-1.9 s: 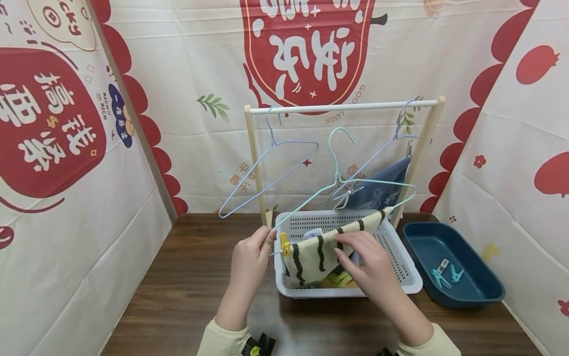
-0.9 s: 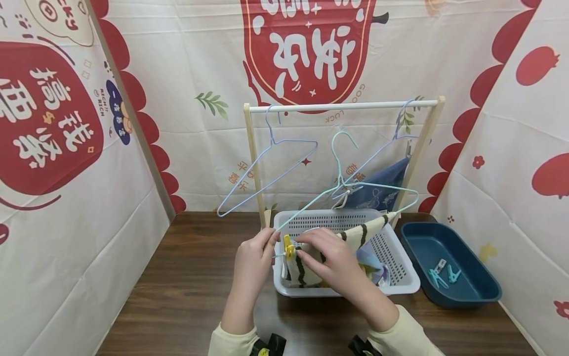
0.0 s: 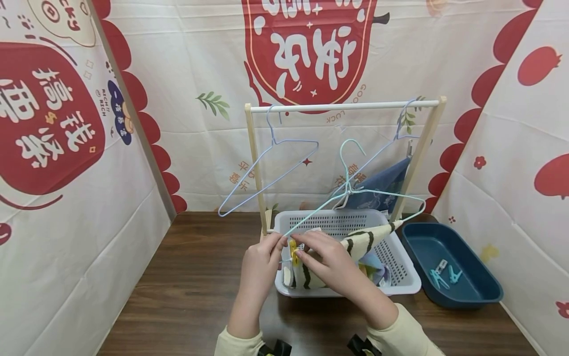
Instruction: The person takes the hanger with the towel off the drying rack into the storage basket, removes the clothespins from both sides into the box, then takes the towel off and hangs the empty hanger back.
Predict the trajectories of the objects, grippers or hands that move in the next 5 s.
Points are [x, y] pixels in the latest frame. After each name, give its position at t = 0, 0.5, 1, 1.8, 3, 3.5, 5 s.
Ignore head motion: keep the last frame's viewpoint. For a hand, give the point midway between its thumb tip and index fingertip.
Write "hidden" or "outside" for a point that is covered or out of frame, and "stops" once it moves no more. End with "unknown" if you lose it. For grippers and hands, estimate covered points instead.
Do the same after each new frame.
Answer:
mint green wire hanger: [349, 193] [348, 195] [346, 196] [341, 197] [329, 191] [315, 184] [311, 161]
cream towel with dark stripes: [354, 246] [354, 248] [353, 249] [352, 247] [319, 264] [319, 253] [327, 235]
yellow clothespin: [293, 251] [294, 254] [292, 256] [293, 254] [308, 250] [331, 249] [413, 248]
left hand: [296, 242] [295, 244] [293, 244] [291, 245] [280, 251] [272, 250] [267, 227]
right hand: [301, 245] [301, 248] [301, 252] [303, 250] [324, 245] [349, 243] [430, 243]

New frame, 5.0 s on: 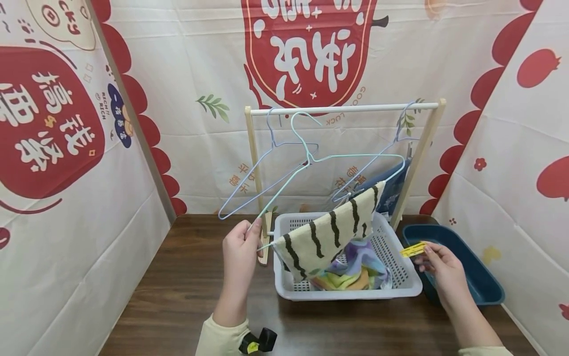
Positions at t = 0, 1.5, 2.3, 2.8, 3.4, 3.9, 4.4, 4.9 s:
yellow clothespin: [413, 250] [435, 256] [435, 263] [428, 262] stops
right hand: [431, 245] [449, 252] [447, 253] [446, 251] [438, 245] [416, 238] [392, 236] [373, 246]

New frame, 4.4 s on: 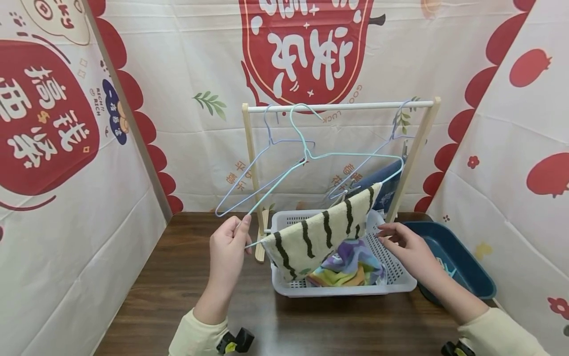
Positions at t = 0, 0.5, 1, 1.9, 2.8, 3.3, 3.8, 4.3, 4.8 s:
mint green wire hanger: [308, 159] [313, 163] [319, 168] [328, 173] [328, 174] [324, 177] [320, 180] [314, 181] [306, 181]
cream towel with dark stripes: [320, 234] [321, 239] [324, 243] [324, 250] [325, 251] [322, 251] [321, 249] [320, 244] [330, 243]
left hand: [257, 227] [259, 230] [263, 232] [268, 233] [271, 233] [267, 235] [264, 237] [258, 237] [252, 237]
right hand: [388, 233] [369, 243] [362, 239] [347, 231] [349, 229] [350, 228] [359, 223] [365, 218] [376, 214]

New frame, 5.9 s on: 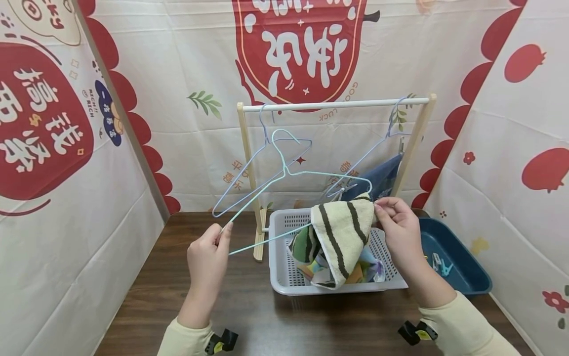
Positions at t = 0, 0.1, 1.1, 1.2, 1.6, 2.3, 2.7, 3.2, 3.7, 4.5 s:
mint green wire hanger: [286, 175] [284, 173] [277, 167] [277, 167] [270, 164] [262, 166] [238, 157] [242, 159] [244, 159] [248, 160]
cream towel with dark stripes: [340, 237] [339, 236] [340, 230] [340, 230] [343, 227] [351, 222] [360, 228] [349, 234] [326, 243] [309, 257]
left hand: [235, 236] [233, 236] [222, 235] [221, 234] [215, 234] [208, 236] [197, 237] [201, 239] [201, 240] [206, 238]
right hand: [384, 204] [383, 203] [365, 209] [364, 211] [365, 217] [382, 212] [394, 211] [374, 213] [344, 221] [321, 228]

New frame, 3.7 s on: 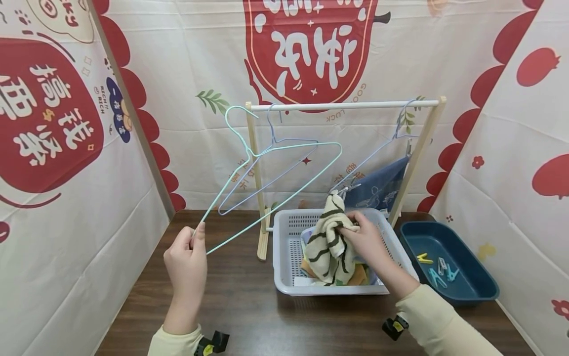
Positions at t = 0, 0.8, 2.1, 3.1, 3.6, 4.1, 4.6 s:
mint green wire hanger: [252, 158] [256, 159] [294, 142] stops
cream towel with dark stripes: [331, 244] [320, 257] stops
left hand: [208, 238] [212, 236] [247, 202] [258, 200] [258, 205] [256, 208] [244, 210]
right hand: [349, 222] [326, 229] [345, 240] [350, 245] [352, 247] stops

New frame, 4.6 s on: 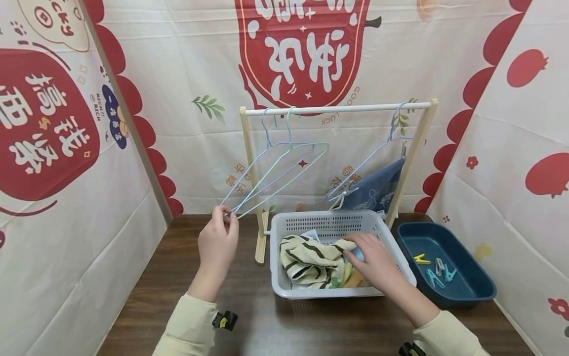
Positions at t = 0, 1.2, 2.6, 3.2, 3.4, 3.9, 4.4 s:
lavender wire hanger: [390, 139] [390, 139] [390, 139] [387, 134] [387, 128] [379, 119] [357, 115]
dark blue towel: [377, 188] [377, 188] [377, 188] [372, 187] [373, 185] [366, 182] [346, 188]
whitish clothespin: [343, 194] [343, 194] [343, 194] [345, 184] [345, 181] [336, 174] [315, 176]
whitish clothespin: [404, 150] [404, 150] [404, 150] [397, 153] [399, 150] [400, 144] [388, 138]
left hand: [240, 213] [313, 193] [353, 198] [346, 188] [346, 185] [335, 175] [317, 174]
right hand: [352, 246] [368, 237] [371, 233] [372, 231] [373, 229] [368, 219] [359, 206]

